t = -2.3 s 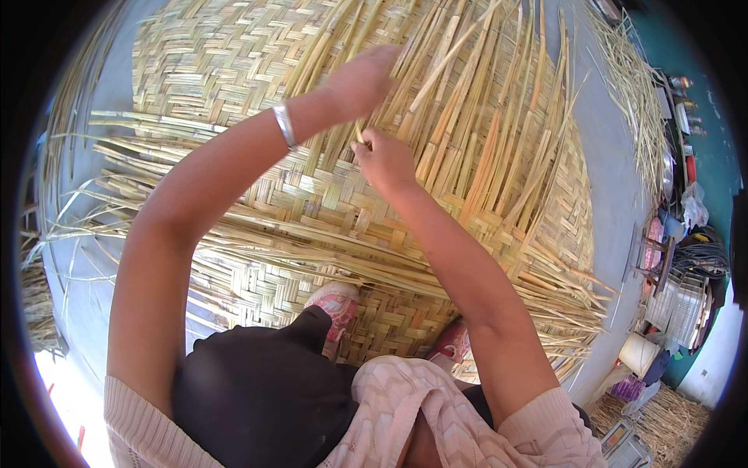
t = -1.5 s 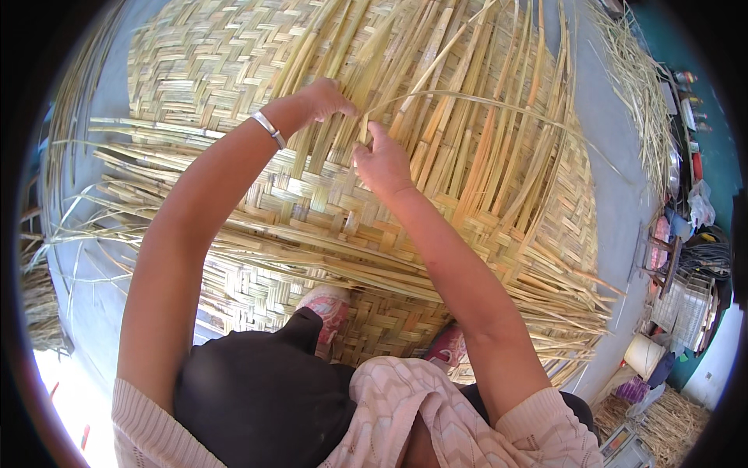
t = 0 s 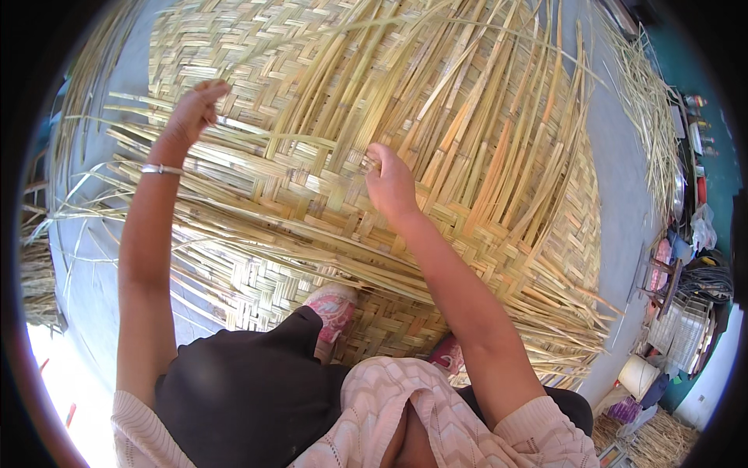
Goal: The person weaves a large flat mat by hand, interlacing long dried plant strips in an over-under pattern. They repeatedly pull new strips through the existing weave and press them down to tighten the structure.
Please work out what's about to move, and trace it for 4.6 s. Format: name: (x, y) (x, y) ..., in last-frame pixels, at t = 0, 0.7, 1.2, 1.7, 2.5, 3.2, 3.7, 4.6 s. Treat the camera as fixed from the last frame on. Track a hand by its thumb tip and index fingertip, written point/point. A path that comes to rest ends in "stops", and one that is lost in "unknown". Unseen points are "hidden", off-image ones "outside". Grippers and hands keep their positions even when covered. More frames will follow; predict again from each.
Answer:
long thin greenish reed strip: (298, 40) (169, 142) (206, 130) hidden hidden hidden hidden hidden
yellow-green flat reed strip: (386, 88) (343, 68) (327, 53) (361, 69) (355, 60) (365, 70) stops
long thin greenish reed strip: hidden hidden (299, 63) (299, 63) (302, 61) (282, 50) (219, 54) (164, 118)
left hand: (223, 84)/(221, 85) (59, 172)/(57, 175) unknown
right hand: (374, 169)/(372, 149) (311, 153)/(316, 141) (320, 133)/(329, 141) (326, 134)/(334, 146) (326, 134)/(336, 129) (330, 149)/(321, 140) (328, 175)/(320, 156) (333, 179)/(322, 158)

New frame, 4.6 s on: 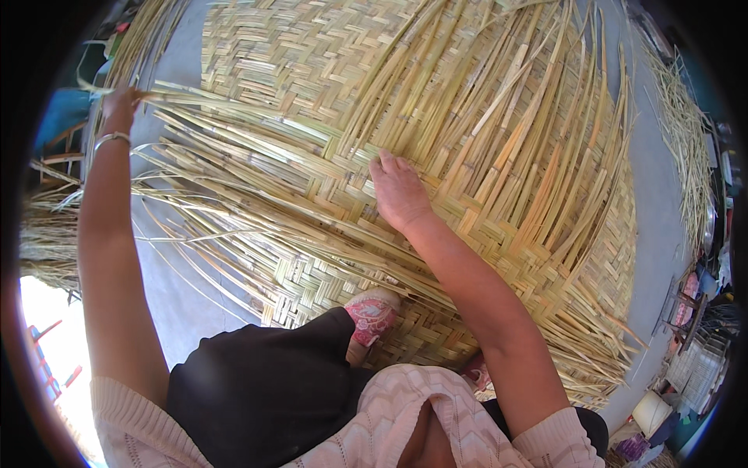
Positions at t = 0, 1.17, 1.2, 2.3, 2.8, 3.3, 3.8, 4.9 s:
long tan reed strip: hidden hidden hidden (491, 293) (515, 297) (538, 300) (524, 281) (510, 270)
left hand: (136, 84)/(135, 87) (393, 255)/(397, 240) (392, 254)/(396, 240) (414, 264)/(395, 265) (396, 256)/(377, 261) (376, 260)/(358, 263) (373, 235)/(358, 237) (424, 269)/(426, 262)
right hand: (387, 186)/(378, 164) (534, 321)/(533, 307) (533, 320)/(532, 307) (526, 313)/(518, 307) (550, 316)/(547, 304) (579, 315)/(573, 309) (560, 291)/(552, 290) (533, 325)/(523, 324)

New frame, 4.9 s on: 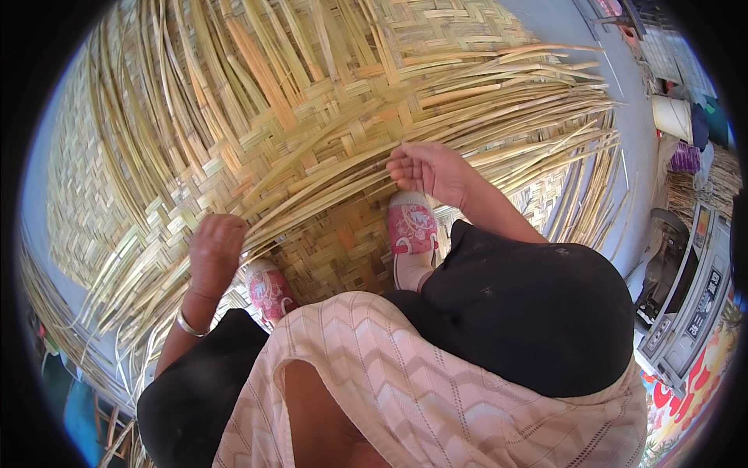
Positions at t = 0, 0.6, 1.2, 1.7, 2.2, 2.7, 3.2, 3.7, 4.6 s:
blunt-ended golden reed strip: (321, 179) (321, 179) (346, 180) (338, 175) (329, 165) (329, 165) (329, 165) hidden hidden
long pale split reed strip: hidden hidden hidden (366, 195) (373, 183) (378, 178) (404, 155) (256, 36) hidden
left hand: (242, 229)/(238, 224) (277, 233)/(265, 231) (262, 231)/(253, 235) (257, 228)/(255, 227) (271, 237)/(269, 226) (271, 232)/(266, 239) (263, 224)/(255, 233) unknown
right hand: (405, 145)/(395, 155) (394, 178)/(384, 195) (392, 166)/(383, 178) (406, 127)/(389, 140) (412, 160)/(404, 172) (402, 166)/(393, 183) (404, 136)/(392, 127) (324, 92)/(316, 52) unknown

